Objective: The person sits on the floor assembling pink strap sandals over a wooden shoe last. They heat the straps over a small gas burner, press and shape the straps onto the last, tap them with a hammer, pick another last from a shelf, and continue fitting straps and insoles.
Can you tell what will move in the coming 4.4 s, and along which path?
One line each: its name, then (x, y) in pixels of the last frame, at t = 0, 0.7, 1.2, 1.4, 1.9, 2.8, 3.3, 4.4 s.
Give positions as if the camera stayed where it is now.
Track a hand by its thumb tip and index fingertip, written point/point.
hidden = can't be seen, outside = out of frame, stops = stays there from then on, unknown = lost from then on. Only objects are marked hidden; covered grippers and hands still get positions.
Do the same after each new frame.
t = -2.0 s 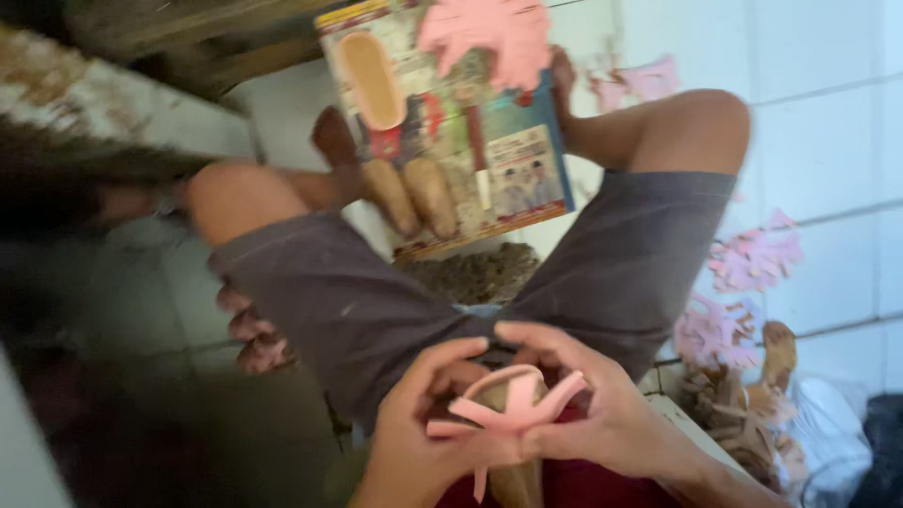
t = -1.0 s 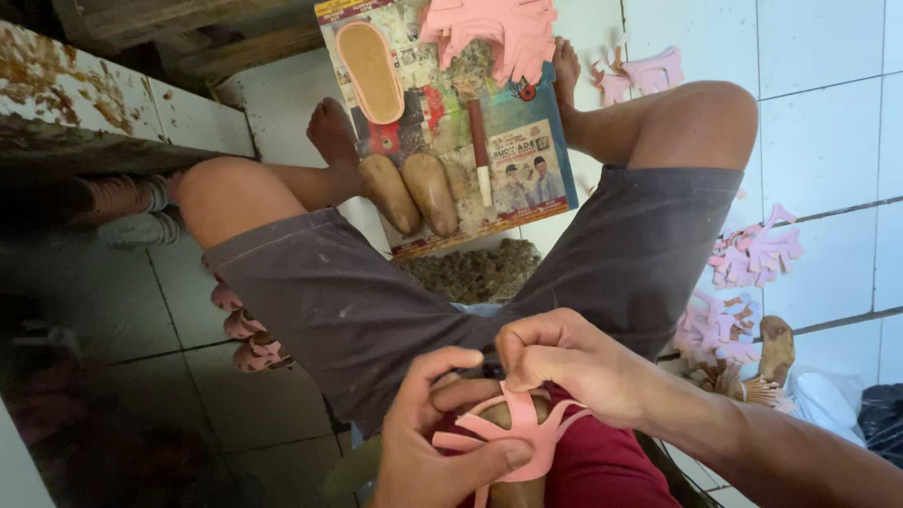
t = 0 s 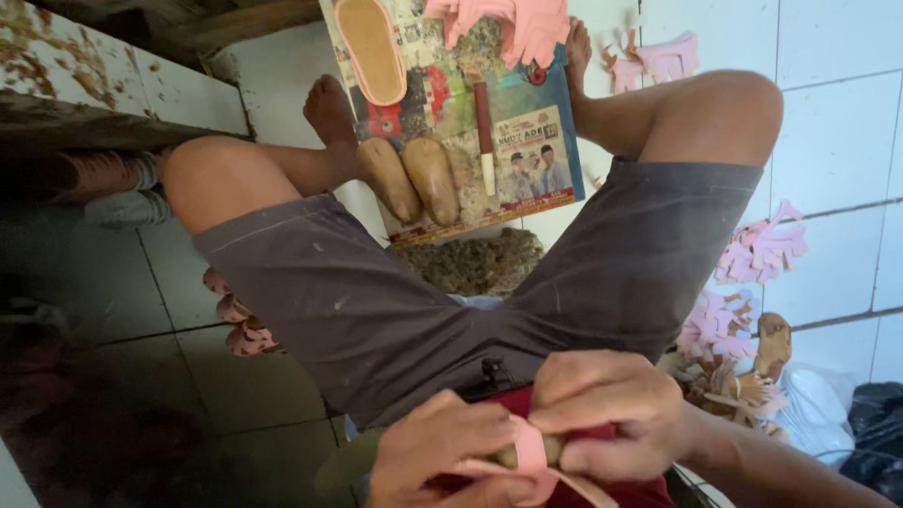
wooden shoe last with pink toe straps: (529, 466) (479, 445) (476, 457) (488, 472) (496, 445) (515, 438) (544, 447) (542, 478)
left hand: (520, 489)/(508, 427) (454, 448)/(451, 387) (439, 459)/(451, 402) (468, 468)/(463, 394) (481, 440)/(481, 391) (514, 445)/(472, 355) (504, 405)/(520, 400) (520, 444)/(565, 417)
right hand: (571, 463)/(540, 423) (540, 408)/(498, 374) (499, 405)/(489, 403) (506, 426)/(417, 359) (543, 402)/(538, 387) (544, 404)/(518, 325) (596, 452)/(560, 388) (580, 497)/(551, 366)

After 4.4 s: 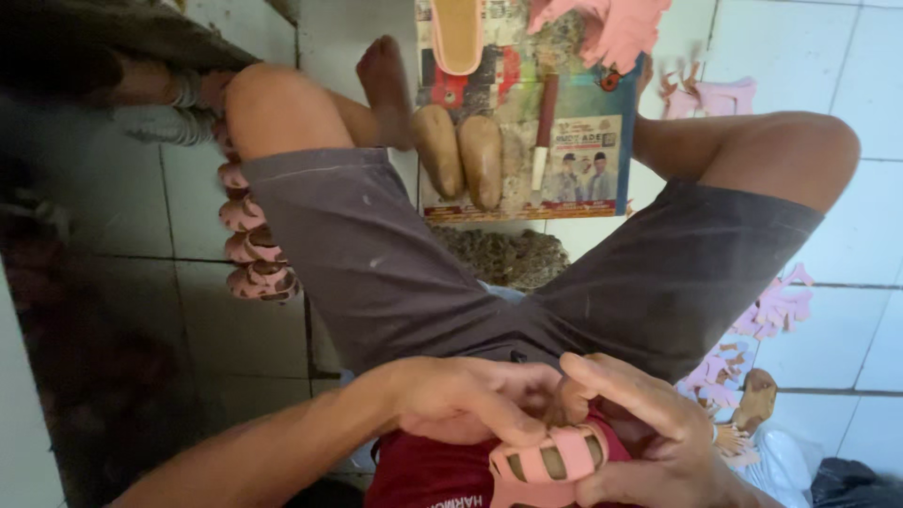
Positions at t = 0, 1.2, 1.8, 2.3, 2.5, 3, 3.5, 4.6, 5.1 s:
wooden shoe last with pink toe straps: (547, 473) (492, 238) (496, 207) (508, 182) (479, 203) (478, 236) (544, 178) (600, 154) (600, 154)
pink heel and ankle strap piece: (715, 96) (715, 96) (715, 96) (715, 96) (715, 96) (719, 111) outside (537, 247) (481, 206)
left hand: (532, 435)/(576, 419) (512, 251)/(480, 192) (519, 187)/(531, 147) (517, 206)/(522, 153) (490, 223)/(492, 172) (494, 233)/(493, 195) (574, 223)/(573, 201) (513, 255)/(523, 264) (445, 210)/(470, 205)
right hand: (581, 499)/(578, 364) (514, 305)/(556, 264) (596, 294)/(654, 253) (692, 214)/(696, 214) (689, 189)/(702, 187) (677, 100)/(681, 80) outside (611, 287)/(598, 250) (570, 251)/(587, 194)

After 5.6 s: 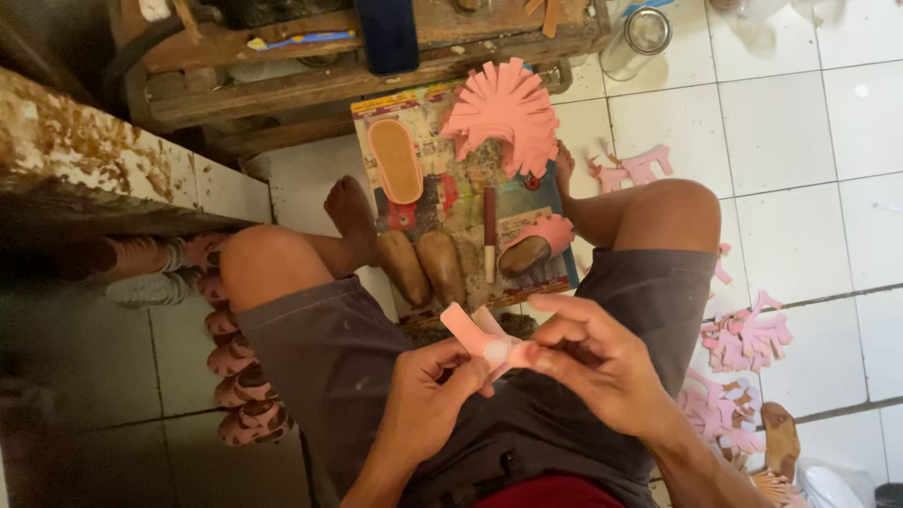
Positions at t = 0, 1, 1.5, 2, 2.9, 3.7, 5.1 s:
wooden shoe last with pink toe straps: (536, 244) (536, 244) (544, 232) (524, 234) (525, 299) (507, 307) (471, 273)
pink heel and ankle strap piece: (490, 347) (478, 361) (649, 294) (605, 314) (556, 315) (530, 323) (438, 310)
left hand: (478, 362)/(495, 357) (486, 365)/(486, 373) (544, 244)/(533, 217) (538, 236)/(523, 218) (533, 343)/(522, 281) (485, 317)/(491, 284) (432, 317)/(409, 305)
right hand: (544, 359)/(538, 307) (516, 377)/(521, 334) (646, 339)/(639, 330) (616, 339)/(629, 323) (546, 366)/(577, 316) (537, 349)/(555, 297) (496, 333)/(507, 299)

